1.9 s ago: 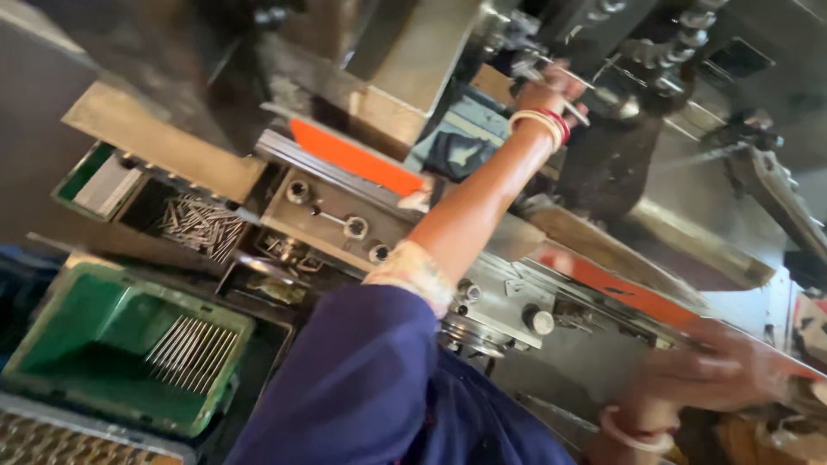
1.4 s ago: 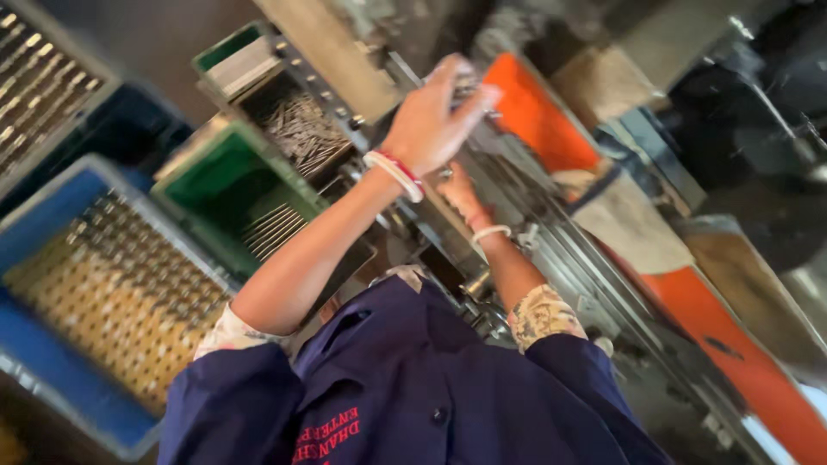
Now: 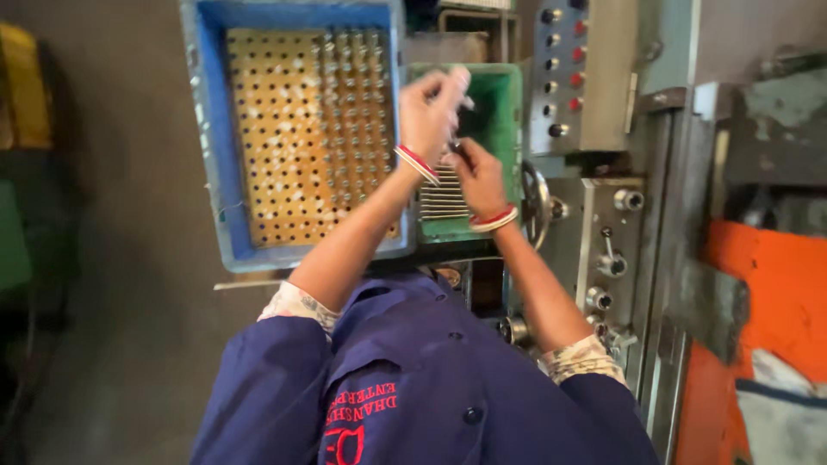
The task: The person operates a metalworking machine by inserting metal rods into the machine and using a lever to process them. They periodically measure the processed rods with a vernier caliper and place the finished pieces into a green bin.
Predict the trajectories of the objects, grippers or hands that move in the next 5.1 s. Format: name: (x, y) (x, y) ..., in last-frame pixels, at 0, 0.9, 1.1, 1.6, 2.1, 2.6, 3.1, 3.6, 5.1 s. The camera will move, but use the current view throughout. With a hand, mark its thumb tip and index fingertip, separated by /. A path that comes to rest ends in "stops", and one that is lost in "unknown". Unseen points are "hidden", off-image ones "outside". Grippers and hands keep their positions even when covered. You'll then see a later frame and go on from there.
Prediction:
slender steel rod: hidden hidden (407, 187) (487, 213) (488, 251) (513, 264) (510, 268) (524, 285) hidden
small metal drive clamp: (459, 103) (379, 157) (364, 167) (464, 174) (502, 190) (496, 219) (503, 246) (530, 251) outside
left hand: (461, 72)/(459, 101) (383, 202)/(370, 210) (383, 174)/(371, 184) (467, 156)/(471, 171) (519, 187)/(522, 185) (528, 230)/(509, 236) (525, 242)/(497, 249) (564, 267)/(543, 271) outside
right hand: (456, 152)/(452, 141) (439, 165)/(440, 153) (425, 201)/(423, 189) (503, 243)/(510, 251) (492, 281)/(504, 280) (520, 290)/(527, 285) (514, 292)/(525, 284) (515, 302)/(512, 329) unknown

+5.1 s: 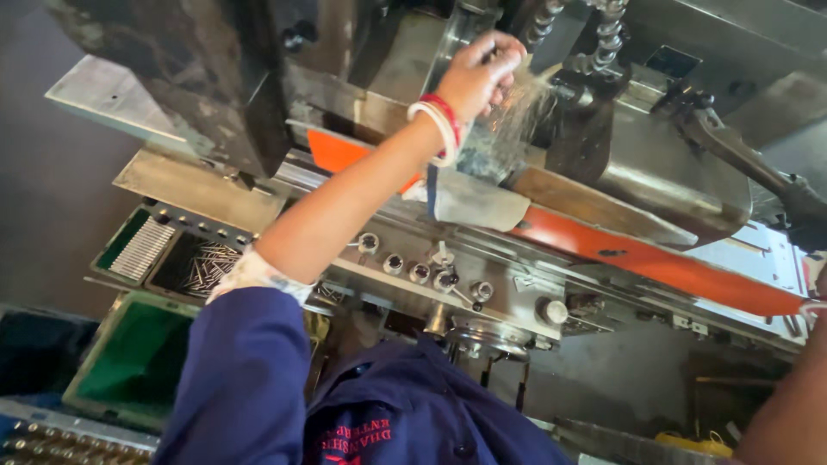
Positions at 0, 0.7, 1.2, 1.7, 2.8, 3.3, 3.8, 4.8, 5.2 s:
slender steel rod: hidden hidden hidden hidden (538, 94) (536, 92) (535, 92) (520, 108) (527, 98)
slender steel rod: hidden hidden hidden hidden (530, 120) (526, 118) (526, 117) (523, 84) (522, 70)
small metal drive clamp: hidden hidden hidden hidden (492, 77) (493, 77) (489, 81) (490, 90) (487, 96)
long metal tailstock lever: hidden (749, 152) (743, 155) (748, 150) hidden hidden (737, 157) (738, 149) (732, 151)
left hand: (516, 57)/(517, 60) (518, 170)/(515, 172) (518, 167)/(515, 169) (519, 154)/(516, 156) (516, 73)/(520, 86) (516, 75)/(525, 80) (506, 69)/(514, 78) (506, 87)/(507, 97) (505, 85)/(500, 84)

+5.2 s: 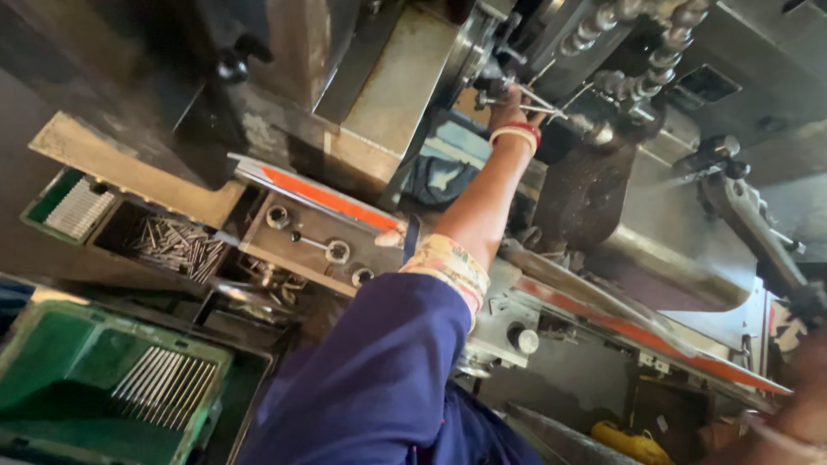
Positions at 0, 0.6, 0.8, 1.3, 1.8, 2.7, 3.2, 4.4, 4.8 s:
slender steel rod: (536, 108) (529, 124) (533, 137) hidden hidden (60, 457) hidden hidden hidden
small metal drive clamp: (491, 98) (487, 107) (527, 85) (123, 233) (97, 342) (30, 394) outside hidden hidden
left hand: (515, 89)/(508, 86) (516, 93)/(520, 96) (552, 114)/(556, 101) (139, 234)/(147, 233) (105, 315)/(117, 337) (22, 373)/(33, 391) outside outside outside
right hand: (817, 320)/(807, 330) (688, 334)/(710, 326) (445, 337)/(450, 309) (298, 273)/(300, 239) (144, 327)/(147, 348) (76, 384)/(112, 375) (154, 351)/(160, 350) (167, 331)/(168, 326) (164, 332)/(157, 326)

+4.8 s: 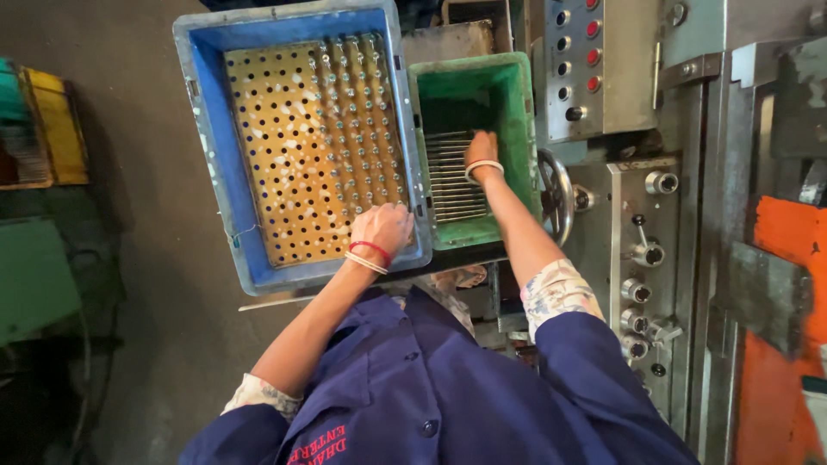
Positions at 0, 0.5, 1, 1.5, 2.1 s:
slender steel rod: (450, 133) (456, 133) (459, 180) (541, 250) (539, 282)
small metal drive clamp: hidden (388, 216) (407, 162) (521, 199) (546, 207)
left hand: (410, 216)/(397, 222) (397, 217)/(378, 226) (422, 159)/(423, 166) (534, 185)/(542, 192) (567, 223)/(560, 204)
right hand: (476, 142)/(476, 133) (435, 129)/(430, 123) (488, 206)/(483, 208) (556, 298)/(564, 313) (519, 315)/(532, 313)

